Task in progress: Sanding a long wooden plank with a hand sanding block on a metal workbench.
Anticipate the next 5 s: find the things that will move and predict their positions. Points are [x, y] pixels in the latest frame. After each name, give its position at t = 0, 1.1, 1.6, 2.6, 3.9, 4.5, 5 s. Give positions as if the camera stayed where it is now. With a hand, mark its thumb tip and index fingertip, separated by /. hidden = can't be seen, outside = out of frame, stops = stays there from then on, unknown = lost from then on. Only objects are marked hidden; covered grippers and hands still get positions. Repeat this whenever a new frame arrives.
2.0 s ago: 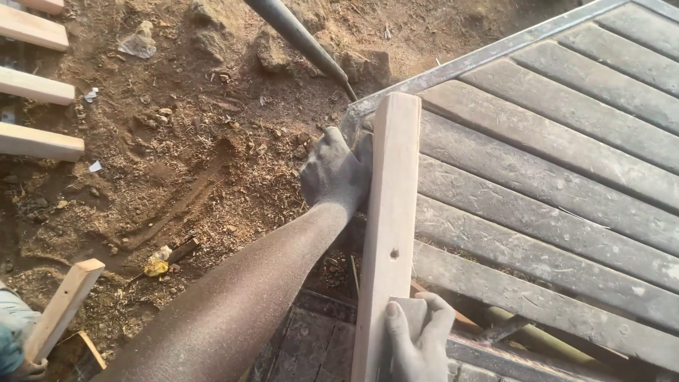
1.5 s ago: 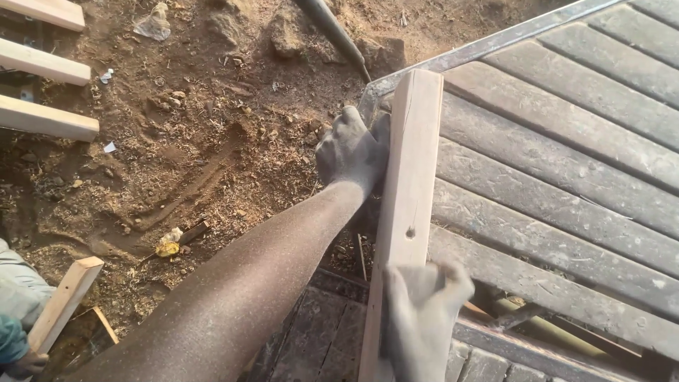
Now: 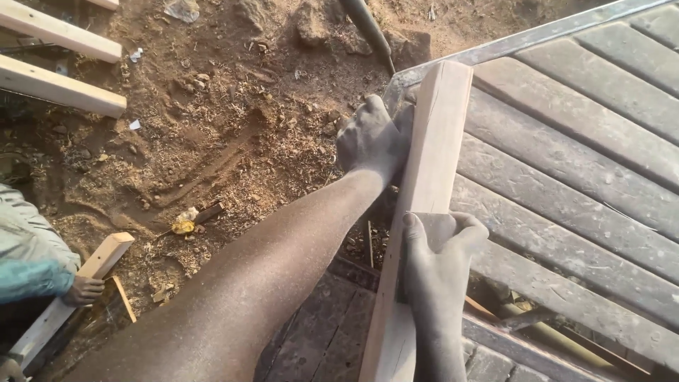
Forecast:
grey sandpaper sanding pad: [425, 246] [423, 266] [420, 273] [429, 241] [416, 318] [414, 343] [427, 260]
right hand: [410, 224]/[445, 225] [407, 243]/[444, 244] [406, 244]/[442, 247] [419, 216]/[455, 218] [407, 294]/[424, 293] [416, 310]/[427, 312] [426, 237]/[435, 248]

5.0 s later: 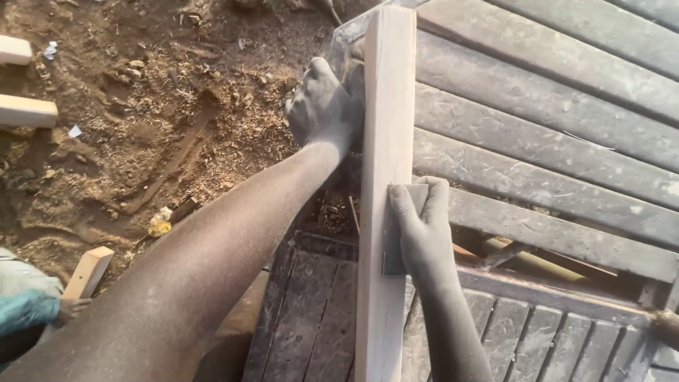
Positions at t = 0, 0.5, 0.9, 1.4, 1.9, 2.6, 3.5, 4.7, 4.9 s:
grey sandpaper sanding pad: [404, 220] [400, 274] [411, 267] [409, 239] [410, 259] [410, 109] outside outside outside
left hand: [362, 61]/[332, 82] [359, 51]/[328, 74] [360, 51]/[330, 77] [357, 55]/[331, 75] [362, 53]/[333, 76] [362, 59]/[327, 75] [345, 219]/[330, 172] [355, 268]/[352, 253] [355, 268]/[351, 253]
right hand: [400, 198]/[412, 206] [404, 234]/[409, 242] [408, 233]/[415, 246] [408, 212]/[421, 223] [405, 227]/[418, 237] [395, 84]/[425, 90] outside/[408, 351] outside outside

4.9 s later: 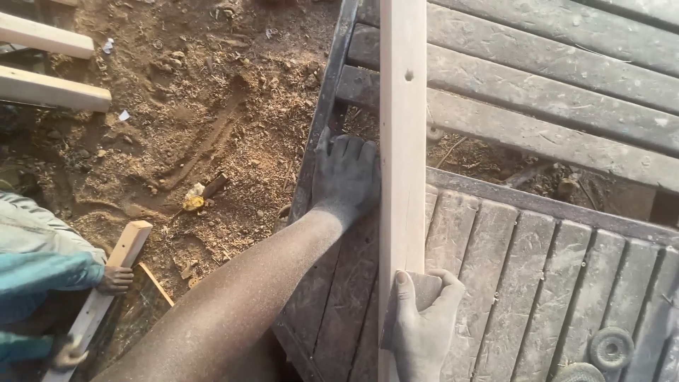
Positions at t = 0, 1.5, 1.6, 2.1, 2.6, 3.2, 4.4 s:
grey sandpaper sanding pad: [414, 299] [406, 317] [404, 323] [407, 328] [403, 280] [406, 286] [402, 231]
left hand: [374, 159]/[370, 155] [375, 219]/[368, 195] [373, 220]/[369, 192] [369, 220]/[367, 184] [366, 222]/[365, 189] [366, 221]/[360, 196] [363, 221]/[358, 195]
right hand: [401, 275]/[427, 275] [392, 296]/[423, 285] [394, 304]/[421, 292] [398, 302]/[430, 288] [391, 261]/[422, 253] [393, 257]/[429, 254] [386, 210]/[423, 208]

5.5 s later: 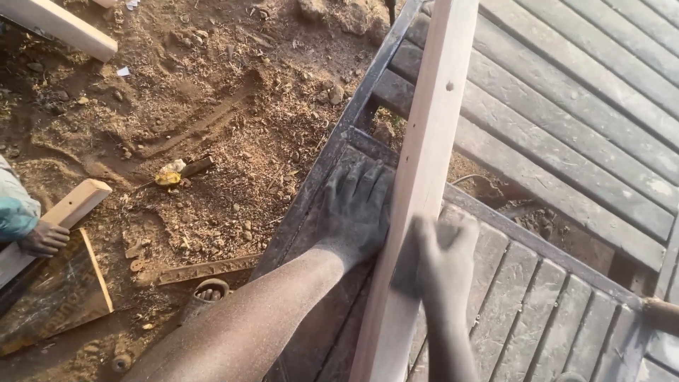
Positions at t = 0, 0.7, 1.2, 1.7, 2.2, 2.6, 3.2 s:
grey sandpaper sanding pad: [424, 249] outside outside outside outside outside [385, 379]
left hand: [389, 207]/[390, 170] [388, 205]/[390, 181] [377, 242]/[376, 221] outside outside outside [364, 381]/outside
right hand: [421, 218]/[442, 234] outside outside outside outside outside outside/[411, 355]

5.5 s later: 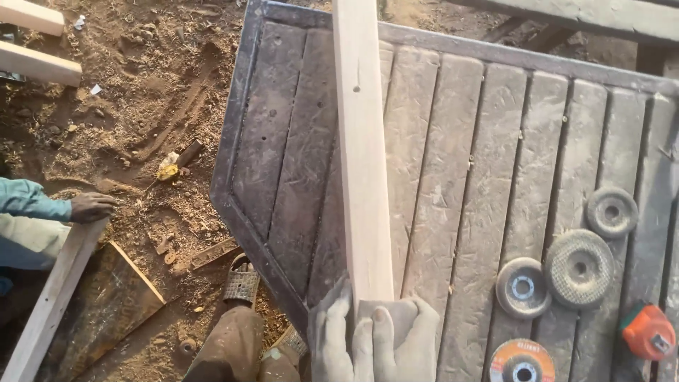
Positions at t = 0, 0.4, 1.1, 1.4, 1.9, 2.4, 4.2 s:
grey sandpaper sanding pad: [387, 320] [388, 337] [384, 269] [393, 289] [386, 284] [383, 300] hidden
left hand: [372, 309]/[358, 292] [368, 329]/[353, 350] [361, 266]/[355, 292] [363, 273]/[359, 302] [359, 280]/[357, 311] [365, 294]/[356, 307] [337, 253]/[346, 269]
right hand: [382, 315]/[412, 300] [389, 316]/[415, 300] [373, 271]/[413, 254] [383, 277]/[420, 268] [382, 283]/[407, 278] [384, 285]/[405, 281] [385, 314]/[388, 327]

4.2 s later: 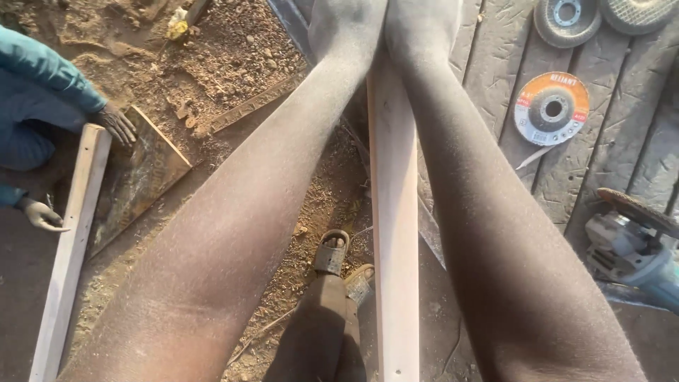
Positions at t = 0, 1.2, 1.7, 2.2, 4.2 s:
grey sandpaper sanding pad: hidden outside outside outside [413, 104]
left hand: [353, 14]/[363, 30] outside outside outside/[391, 4] [406, 71]/[381, 107]
right hand: outside/[406, 1] outside outside outside outside

